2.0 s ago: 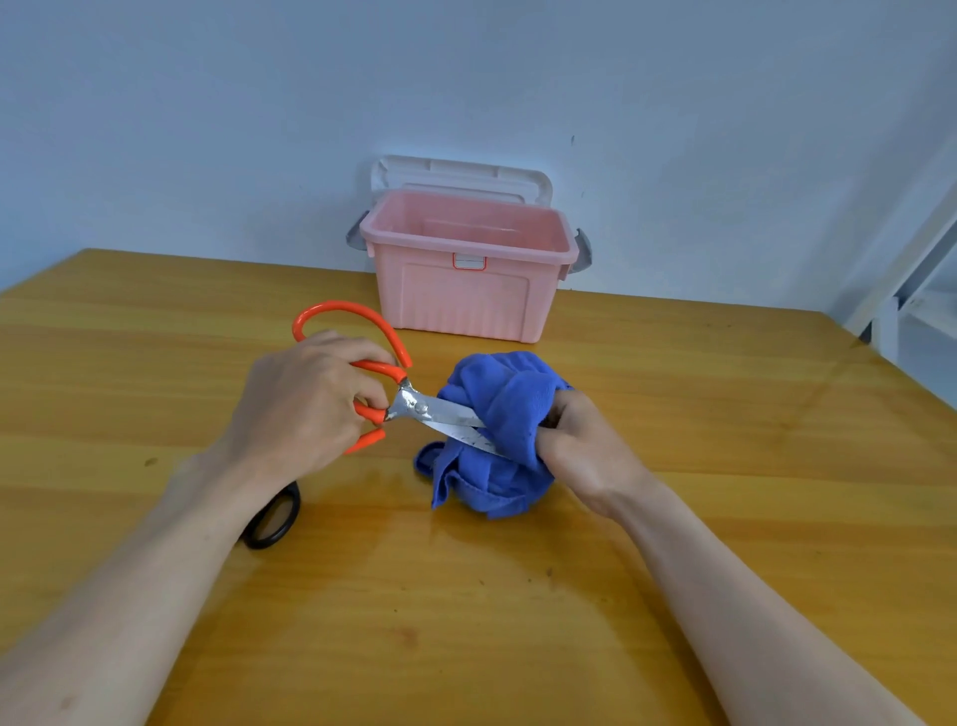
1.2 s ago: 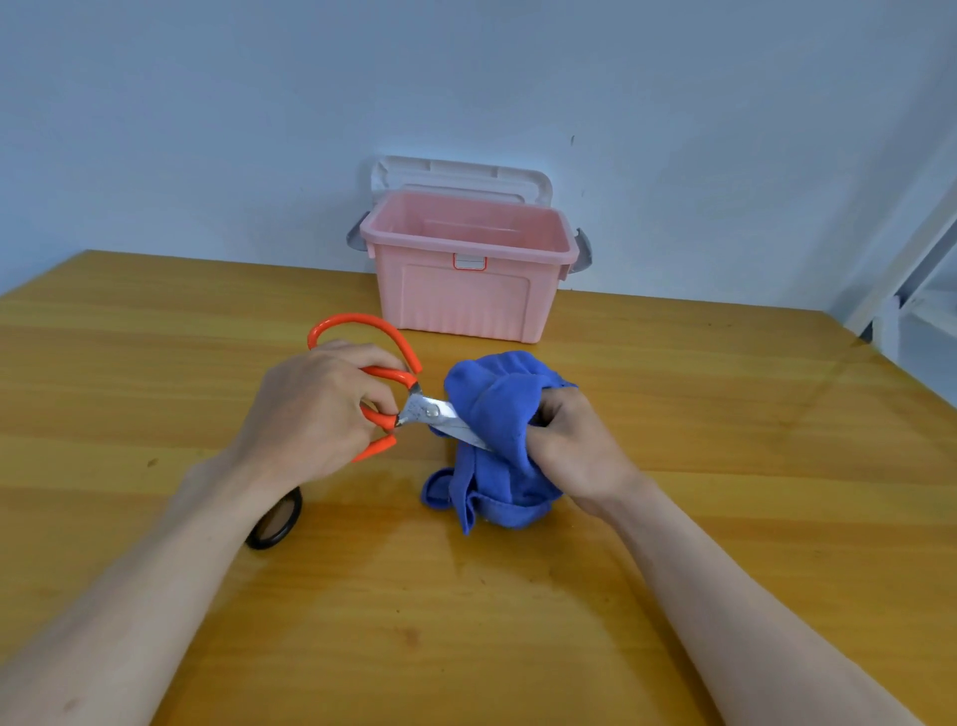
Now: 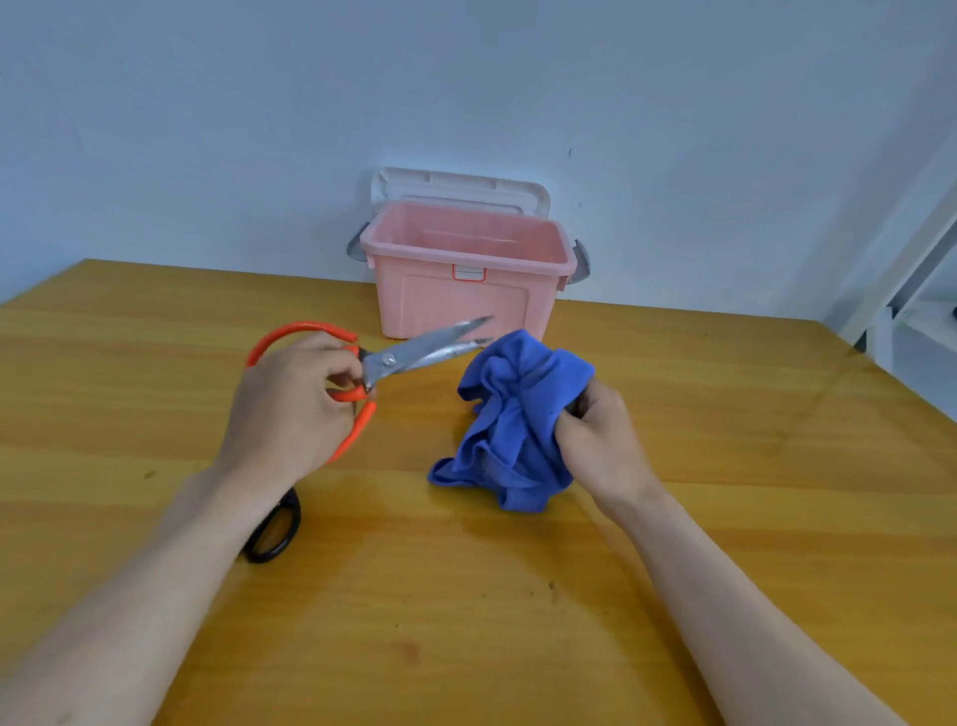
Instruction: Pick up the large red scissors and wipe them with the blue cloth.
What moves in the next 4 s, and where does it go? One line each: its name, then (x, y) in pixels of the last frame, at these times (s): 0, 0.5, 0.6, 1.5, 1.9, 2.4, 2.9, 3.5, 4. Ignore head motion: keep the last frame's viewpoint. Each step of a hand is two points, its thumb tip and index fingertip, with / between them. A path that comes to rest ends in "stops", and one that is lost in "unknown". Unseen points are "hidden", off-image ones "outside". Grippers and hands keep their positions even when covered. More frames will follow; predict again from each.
large red scissors: (374, 367) (443, 393) (454, 400) (461, 425) (452, 419) (446, 407) (429, 398) (440, 416) (434, 403)
blue cloth: (516, 419) (533, 420) (536, 404) (509, 414) (510, 409) (505, 411) (497, 413) (494, 426) (486, 415)
left hand: (363, 395)/(367, 398) (463, 433)/(443, 396) (485, 454)/(461, 394) (443, 470)/(466, 399) (446, 465)/(464, 389) (443, 454)/(452, 395) (418, 434)/(435, 369) (412, 444)/(452, 370) (418, 434)/(450, 363)
right hand: (545, 411)/(543, 418) (548, 416)/(544, 394) (533, 411)/(528, 401) (471, 436)/(466, 426) (483, 431)/(465, 418) (468, 437)/(462, 432) (471, 436)/(457, 432) (474, 455)/(468, 466) (460, 426)/(465, 453)

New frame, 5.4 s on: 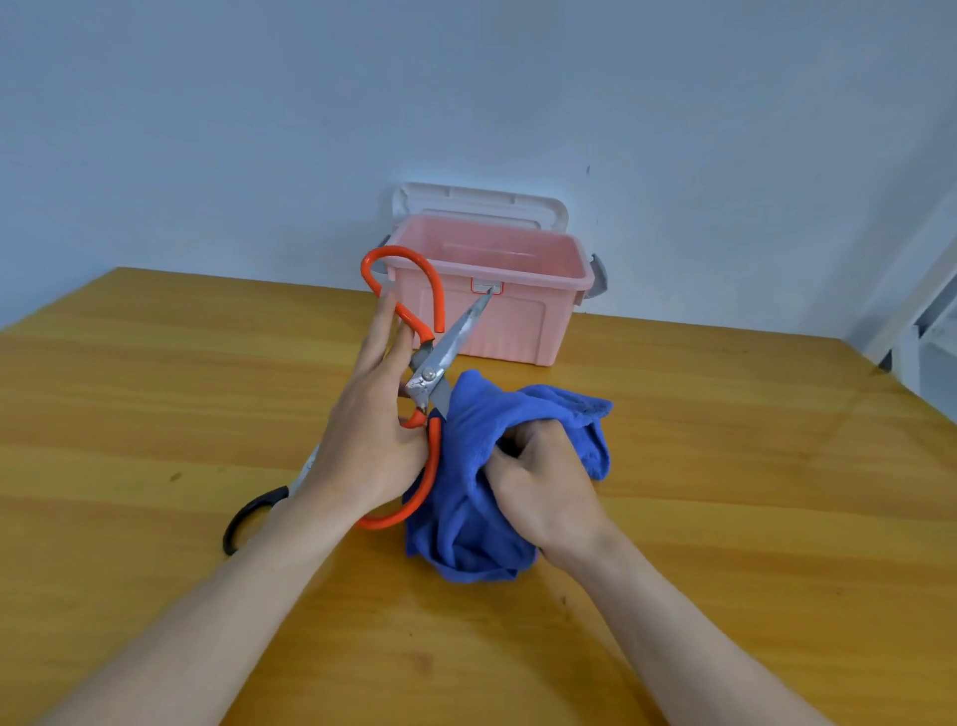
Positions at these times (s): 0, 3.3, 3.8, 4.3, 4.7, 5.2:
large red scissors: (423, 383) (468, 444) (468, 439) (464, 442) (463, 450) (467, 442)
blue cloth: (481, 449) (565, 410) (580, 397) (599, 392) (581, 406) (589, 399)
left hand: (416, 418)/(422, 300) (465, 471)/(489, 422) (465, 466)/(480, 412) (459, 470)/(472, 413) (460, 479)/(479, 432) (463, 472)/(479, 423)
right hand: (479, 442)/(491, 469) (545, 412)/(529, 395) (583, 406)/(572, 401) (546, 401)/(580, 410) (574, 395)/(559, 401) (590, 358)/(572, 361)

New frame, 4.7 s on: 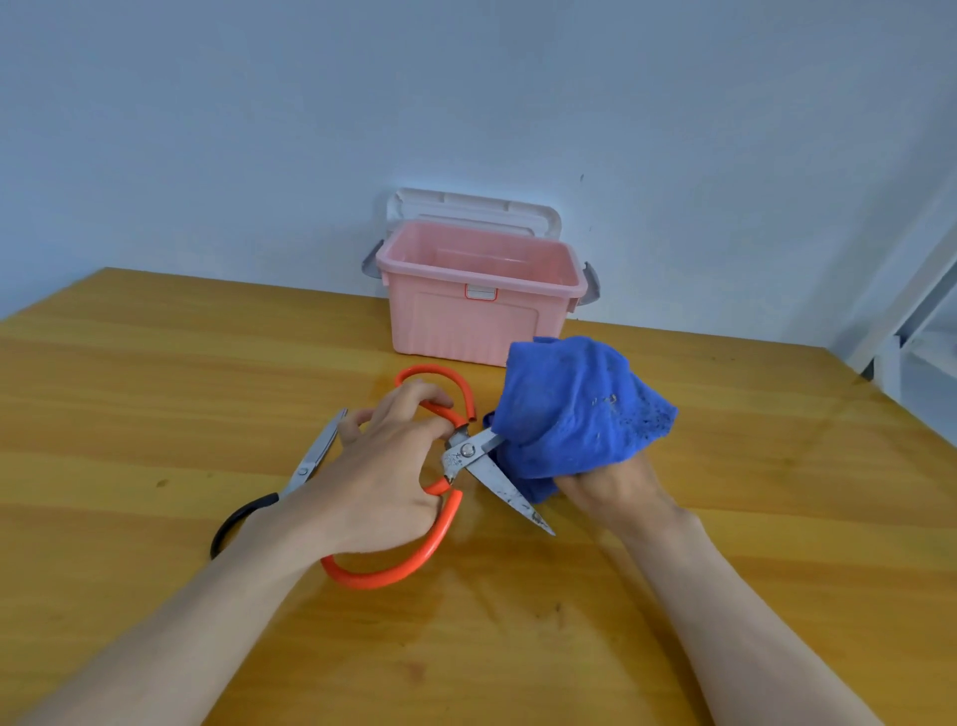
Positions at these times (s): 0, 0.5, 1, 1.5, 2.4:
large red scissors: (456, 457) (461, 448) (474, 435) (462, 422) (475, 434)
blue cloth: (574, 413) (582, 406) (594, 400) (578, 413) (546, 422)
left hand: (453, 485)/(472, 438) (456, 479)/(473, 429) (445, 467)/(471, 414) (433, 458)/(455, 404) (434, 487)/(469, 429)
right hand: (567, 401)/(553, 409) (583, 365)/(566, 369) (608, 391)/(564, 419) (574, 428)/(565, 445) (499, 438)/(525, 463)

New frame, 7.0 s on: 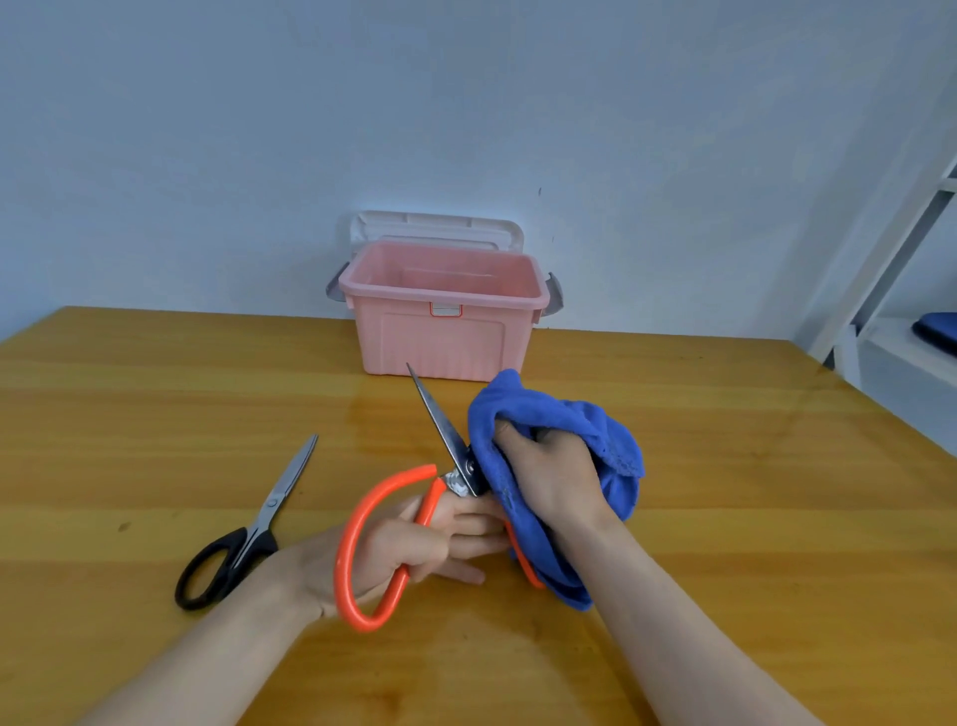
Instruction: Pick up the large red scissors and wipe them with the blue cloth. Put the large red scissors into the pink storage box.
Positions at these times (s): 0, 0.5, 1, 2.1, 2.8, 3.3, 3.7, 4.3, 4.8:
large red scissors: hidden hidden (419, 406) (414, 298) (442, 263) hidden hidden hidden hidden
blue cloth: (561, 427) (559, 470) (542, 522) (558, 517) stops
black scissors: (257, 528) (257, 528) (257, 528) (257, 528) (257, 528) (257, 528) (257, 528) (264, 521) (340, 490)
right hand: (490, 420)/(493, 447) (570, 401)/(562, 411) (527, 443)/(567, 484) (373, 330)/(385, 243) (440, 272)/(444, 272) (435, 321)/(428, 325) (458, 284)/(438, 271) (441, 369)/(444, 353) (486, 403)/(474, 399)

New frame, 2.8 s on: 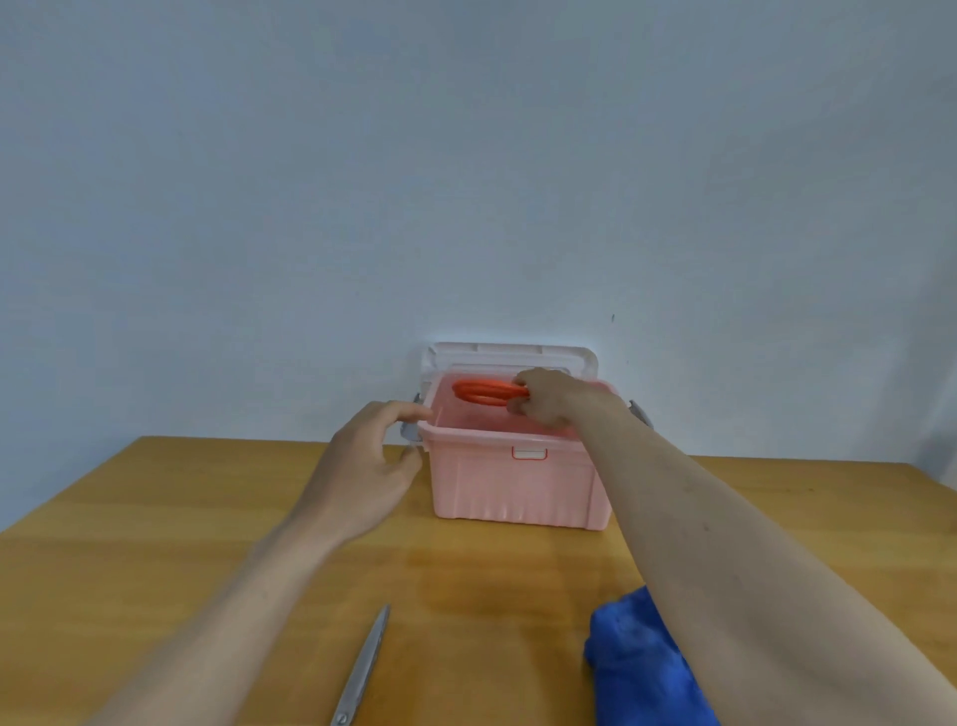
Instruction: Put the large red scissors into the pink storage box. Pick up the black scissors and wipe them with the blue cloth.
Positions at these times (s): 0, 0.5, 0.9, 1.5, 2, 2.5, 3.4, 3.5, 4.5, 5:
blue cloth: (650, 681) (650, 681) (650, 681) (650, 681) (650, 681) (650, 681) (579, 646) (568, 666) (569, 693) (577, 690)
black scissors: (344, 711) (344, 711) (344, 711) outside (417, 689) (432, 674) (478, 568) (491, 588) (551, 633) (538, 641)
left hand: (413, 443)/(434, 406) (404, 461)/(434, 436) (405, 488)/(437, 462) outside/(357, 697) (408, 718)/(436, 656) outside/(396, 694) (525, 641)/(516, 646) (520, 668)/(525, 672) outside/(523, 594) outside/(526, 607)
right hand: (516, 404)/(517, 402) (510, 456)/(499, 456) (535, 416)/(511, 401) (541, 540)/(544, 521) (596, 584)/(581, 579) (647, 696)/(607, 641) (607, 574)/(631, 610) (583, 605)/(602, 629) (609, 644)/(579, 618) (597, 682)/(568, 648)

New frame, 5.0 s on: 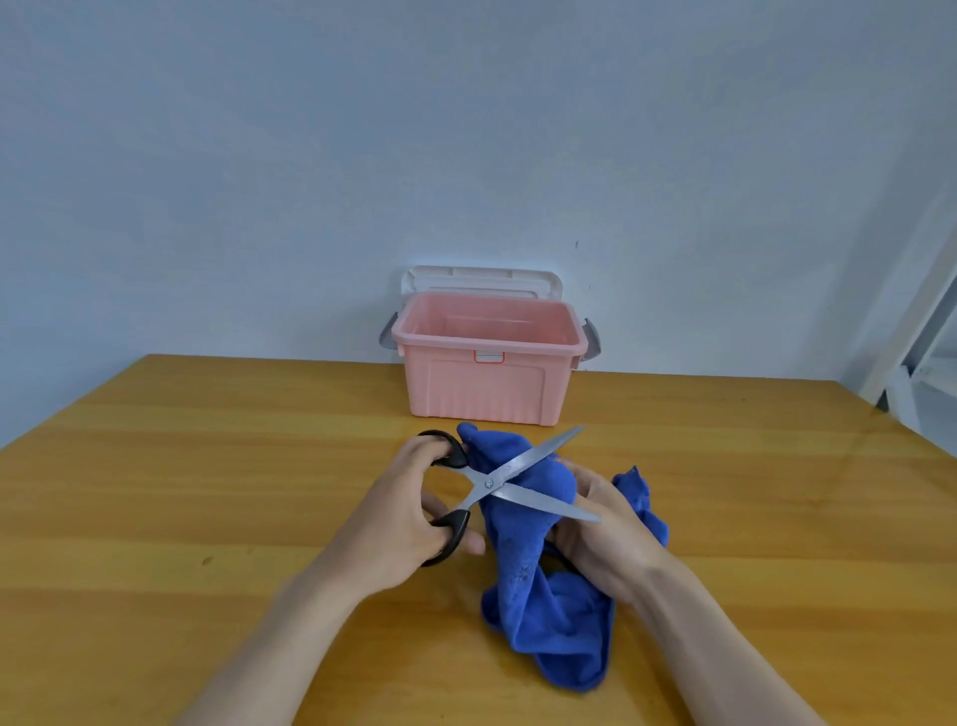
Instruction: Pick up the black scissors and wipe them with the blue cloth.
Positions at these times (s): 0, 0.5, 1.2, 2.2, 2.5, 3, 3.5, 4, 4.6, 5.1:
blue cloth: (534, 557) (535, 591) (539, 560) (528, 572) (526, 574) (536, 571) (531, 566) (544, 574) (536, 573) (535, 574)
black scissors: (486, 485) (472, 505) (495, 468) (501, 479) (496, 477) (519, 474) (511, 474) (523, 473) (505, 467) (496, 474)
left hand: (494, 543)/(473, 451) (437, 528)/(454, 455) (433, 462)/(452, 433) (493, 500)/(477, 541) (492, 496)/(477, 538) (506, 514)/(485, 547) (494, 515)/(481, 545) (510, 512)/(499, 544) (490, 511)/(491, 536) (490, 518)/(489, 540)
right hand: (521, 495)/(507, 486) (505, 534)/(499, 549) (523, 506)/(501, 510) (508, 489)/(500, 489) (496, 472)/(484, 475) (517, 466)/(514, 492) (500, 476)/(490, 468) (519, 461)/(531, 502) (505, 481)/(497, 488) (499, 497)/(486, 485)

